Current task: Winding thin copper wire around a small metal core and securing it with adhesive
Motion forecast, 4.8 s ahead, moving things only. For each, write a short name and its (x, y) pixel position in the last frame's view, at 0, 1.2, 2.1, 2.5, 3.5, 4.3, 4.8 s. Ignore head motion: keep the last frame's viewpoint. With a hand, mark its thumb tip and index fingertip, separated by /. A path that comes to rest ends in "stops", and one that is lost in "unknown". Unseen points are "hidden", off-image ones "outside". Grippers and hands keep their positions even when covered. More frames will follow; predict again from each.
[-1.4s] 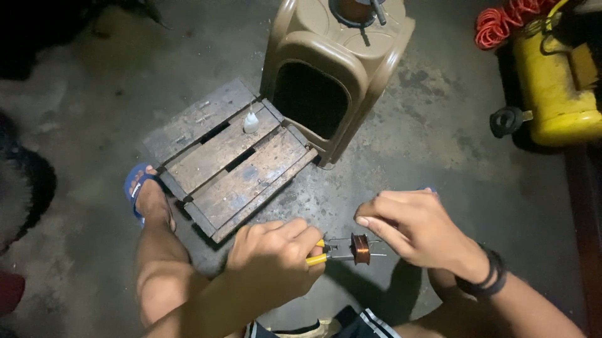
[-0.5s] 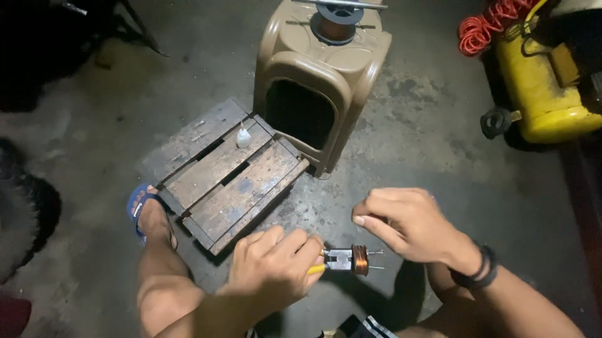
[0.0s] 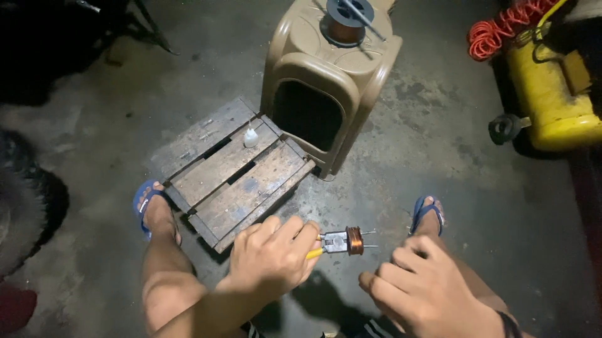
yellow-handled pliers: (321, 244) (322, 252) (323, 251) (324, 261) (325, 245) (310, 220) (309, 215)
small metal core with copper wire coil: (355, 240) (357, 251) (358, 251) (362, 263) (361, 241) (339, 209) (335, 207)
left hand: (315, 233)/(307, 235) (310, 235)/(307, 238) (296, 235)/(309, 235) (316, 242)/(310, 245) (323, 246)/(308, 235) (315, 230)/(296, 224) (306, 223)/(308, 218)
right hand: (368, 282)/(369, 285) (357, 257)/(368, 268) (376, 317)/(376, 301) (364, 232)/(362, 242) (372, 233)/(355, 238) (351, 225)/(345, 231) (347, 231)/(344, 237)

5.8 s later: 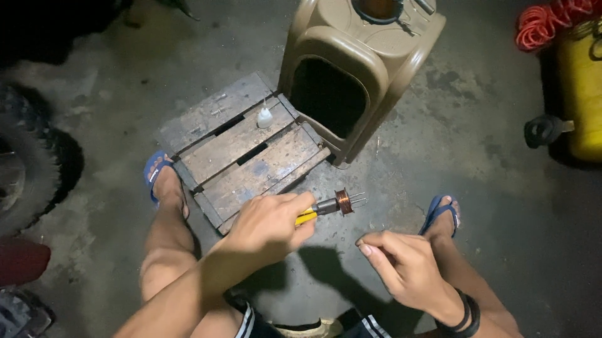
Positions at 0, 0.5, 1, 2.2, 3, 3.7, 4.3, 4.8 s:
yellow-handled pliers: (313, 210) (312, 214) (311, 214) (317, 252) (319, 255) (314, 235) (320, 260) (314, 233)
small metal core with copper wire coil: (344, 202) (342, 206) (341, 207) (347, 250) (350, 253) (345, 230) (352, 259) (345, 227)
left hand: (312, 221)/(301, 217) (304, 222)/(294, 225) (307, 223)/(295, 222) (305, 259)/(301, 254) (320, 275)/(318, 252) (319, 248)/(296, 244) (322, 275)/(302, 262) (324, 247)/(298, 243)
right hand: (365, 248)/(361, 248) (368, 256)/(363, 255) (367, 259)/(363, 260) (368, 216)/(358, 224) (349, 230)/(343, 234) (364, 263)/(358, 257) (354, 228)/(349, 230) (356, 251)/(360, 254)

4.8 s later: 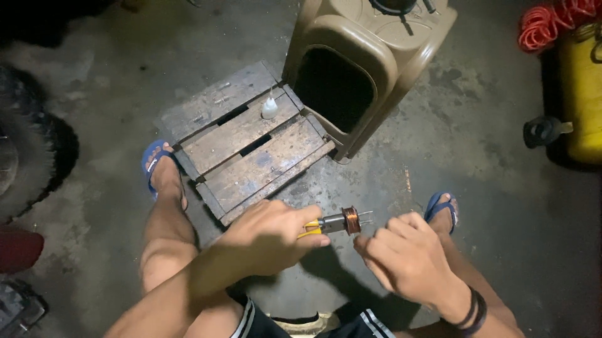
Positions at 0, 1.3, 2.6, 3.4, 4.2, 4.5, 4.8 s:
yellow-handled pliers: (319, 226) (334, 240) (339, 239) (340, 237) (342, 246) (334, 238) (344, 250)
small metal core with copper wire coil: (351, 221) (369, 243) (371, 244) (370, 240) (375, 250) (369, 240) (377, 254)
left hand: (330, 240)/(303, 236) (333, 234)/(314, 242) (325, 218)/(325, 226) (331, 219)/(320, 232) (330, 226)/(326, 229) (323, 216)/(323, 223) (321, 228)/(328, 233)
right hand: (362, 245)/(365, 248) (370, 236)/(361, 241) (381, 222)/(373, 221) (401, 238)/(395, 249) (407, 227)/(389, 231) (365, 258)/(385, 270) (404, 247)/(394, 243)

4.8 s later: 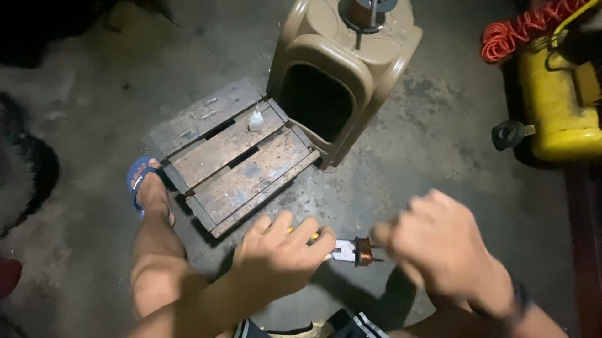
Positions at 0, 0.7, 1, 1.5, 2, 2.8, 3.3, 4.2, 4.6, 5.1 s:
yellow-handled pliers: (332, 249) (334, 251) (324, 237) (332, 250) (331, 249) (327, 245) (321, 235) (321, 235) (320, 234) (322, 245)
small metal core with copper wire coil: (363, 251) (364, 254) (358, 238) (364, 254) (363, 252) (361, 247) (351, 233) (353, 232) (353, 230) (355, 242)
left hand: (309, 230)/(316, 234) (352, 255)/(317, 236) (323, 220)/(314, 225) (321, 233)/(315, 235) (322, 230)/(317, 236) (323, 229)/(318, 232) (302, 217)/(304, 237) (300, 232)/(301, 239) (298, 238)/(298, 239) (309, 241)/(299, 250)
right hand: (386, 243)/(378, 240) (399, 218)/(399, 246) (356, 259)/(363, 264) (363, 221)/(360, 222) (390, 244)/(379, 239) (360, 213)/(358, 217) (380, 314)/(376, 273) (356, 255)/(355, 257) (374, 272)/(370, 275) (370, 230)/(369, 231)

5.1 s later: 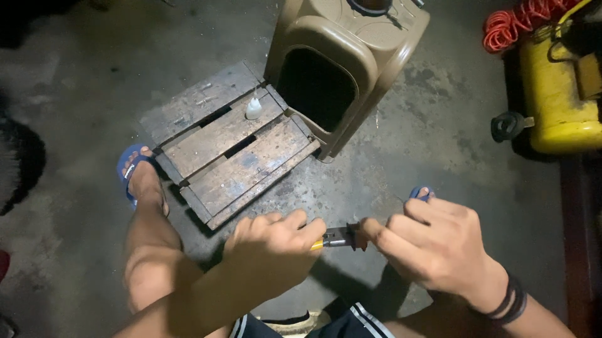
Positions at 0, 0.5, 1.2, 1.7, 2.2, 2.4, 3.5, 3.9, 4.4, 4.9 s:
yellow-handled pliers: (323, 239) (326, 239) (320, 236) (321, 237) (319, 236) (321, 241) (320, 240) (322, 238) (320, 237) (330, 254)
small metal core with copper wire coil: (357, 237) (360, 236) (352, 231) (357, 233) (354, 232) (356, 240) (356, 238) (355, 237) (355, 236) (366, 259)
left hand: (309, 235)/(299, 245) (333, 237)/(304, 243) (321, 235)/(296, 242) (332, 242)/(297, 245) (323, 242)/(300, 239) (318, 241)/(295, 247) (324, 233)/(296, 245) (296, 244)/(297, 241) (307, 231)/(298, 242) (311, 241)/(308, 254)
right hand: (375, 226)/(373, 227) (356, 223)/(349, 232) (364, 234)/(372, 240) (351, 238)/(348, 247) (375, 261)/(373, 256) (364, 225)/(375, 230) (359, 221)/(354, 229) (379, 261)/(382, 260) (354, 262)/(365, 271) (365, 220)/(364, 223)

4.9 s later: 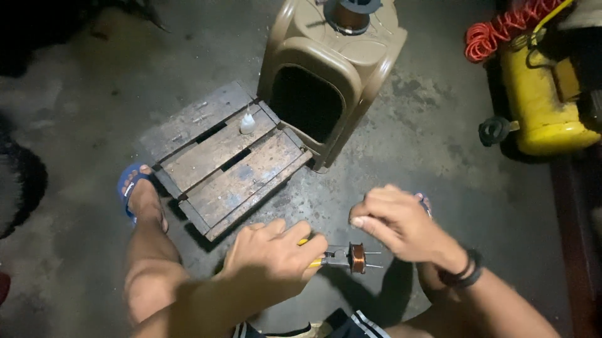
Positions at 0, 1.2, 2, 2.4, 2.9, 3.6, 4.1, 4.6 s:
yellow-handled pliers: (323, 255) (319, 241) (320, 243) (318, 241) (327, 252) (327, 249) (317, 233) (322, 246)
small metal core with copper wire coil: (357, 258) (351, 240) (353, 242) (352, 240) (360, 254) (356, 251) (348, 230) (353, 247)
left hand: (304, 245)/(302, 257) (301, 225)/(300, 240) (302, 225)/(300, 247) (318, 232)/(300, 244) (317, 233)/(314, 237) (318, 234)/(310, 242) (303, 221)/(301, 230) (314, 230)/(303, 249)
right hand: (355, 223)/(355, 226) (372, 286)/(365, 283) (373, 262)/(368, 262) (356, 241)/(366, 250) (374, 218)/(369, 232) (379, 236)/(367, 244) (350, 273)/(355, 276) (356, 215)/(357, 220)

